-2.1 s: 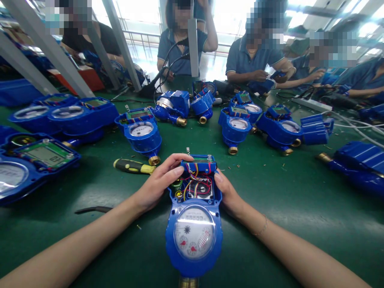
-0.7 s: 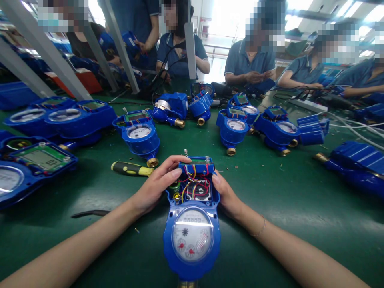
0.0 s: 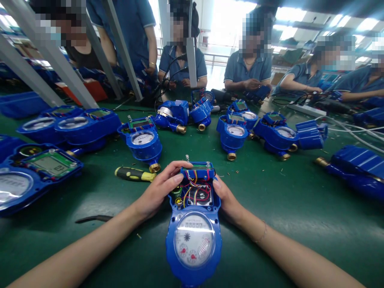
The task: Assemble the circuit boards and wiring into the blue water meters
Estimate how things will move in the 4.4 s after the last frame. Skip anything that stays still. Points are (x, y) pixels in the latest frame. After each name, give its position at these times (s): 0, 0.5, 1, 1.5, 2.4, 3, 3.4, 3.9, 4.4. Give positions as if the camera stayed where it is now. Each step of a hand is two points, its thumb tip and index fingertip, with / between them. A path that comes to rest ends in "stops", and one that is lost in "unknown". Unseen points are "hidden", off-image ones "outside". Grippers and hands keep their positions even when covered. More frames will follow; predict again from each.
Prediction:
green LCD circuit board in blue tray: (197, 170) (201, 181) (202, 190) stops
left hand: (183, 173)/(190, 166) (187, 198)/(180, 164) (189, 209)/(193, 167) (193, 204)/(196, 168) (193, 202)/(195, 167) (192, 201)/(194, 167) (193, 201)/(196, 167) stops
right hand: (210, 179)/(199, 170) (210, 210)/(204, 167) (203, 210)/(208, 170) (204, 209)/(209, 170) (204, 207)/(208, 171) stops

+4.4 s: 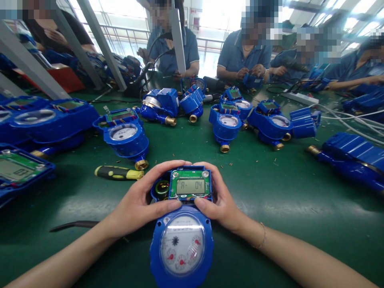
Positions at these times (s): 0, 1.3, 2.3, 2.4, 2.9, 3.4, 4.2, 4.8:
green LCD circuit board in blue tray: (190, 185) (190, 185) (190, 184) (190, 184) (189, 178) (186, 171) (201, 170) (197, 170)
left hand: (182, 200)/(183, 163) (182, 201)/(184, 163) (181, 200)/(185, 162) (181, 202)/(185, 163) (176, 187)/(180, 158) (154, 182)/(157, 156) (188, 180)/(186, 178) (171, 175)/(173, 177)
right hand: (193, 205)/(197, 166) (192, 204)/(197, 166) (193, 202)/(197, 166) (193, 203)/(197, 167) (192, 191)/(194, 164) (191, 174)/(191, 169) (201, 168)/(213, 174) (201, 168)/(206, 172)

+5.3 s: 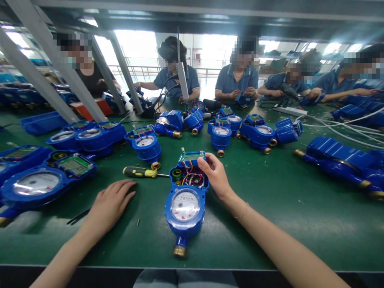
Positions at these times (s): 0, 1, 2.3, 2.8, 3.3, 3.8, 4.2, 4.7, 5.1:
green LCD circuit board in blue tray: (193, 158) (187, 157) (190, 160) (190, 159) (191, 160) (191, 161) (192, 162) (192, 167) (192, 172)
left hand: (135, 195)/(137, 186) (182, 166)/(178, 152) (180, 161)/(179, 153) (183, 164)/(179, 154) (185, 166)/(179, 156) (185, 168)/(179, 156) (184, 170)/(179, 157) (185, 179)/(182, 159) (182, 183)/(182, 157)
right hand: (197, 159)/(197, 158) (201, 170)/(193, 166) (192, 170)/(192, 169) (196, 169)/(197, 168) (193, 168)/(191, 169) (192, 168)/(191, 171) (193, 169)/(191, 172) (205, 174)/(206, 166) (198, 182)/(201, 163)

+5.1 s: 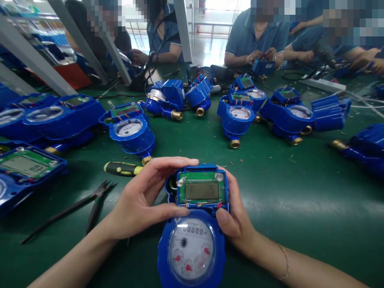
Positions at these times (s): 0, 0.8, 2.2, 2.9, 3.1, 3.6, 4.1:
blue water meter with white dial: (193, 234) (193, 236) (192, 237) (192, 234) (194, 227) (194, 221) (193, 191)
green LCD circuit board in blue tray: (202, 189) (198, 175) (199, 173) (200, 172) (205, 171) stops
left hand: (187, 208)/(186, 165) (186, 191)/(181, 158) (187, 188)/(181, 157) (181, 176)/(183, 152) (166, 175)/(171, 158) unknown
right hand: (214, 212)/(216, 169) (213, 213)/(215, 173) (212, 210)/(215, 173) (219, 208)/(215, 173) (225, 203)/(220, 172) (237, 177)/(225, 162) (235, 160)/(226, 154)

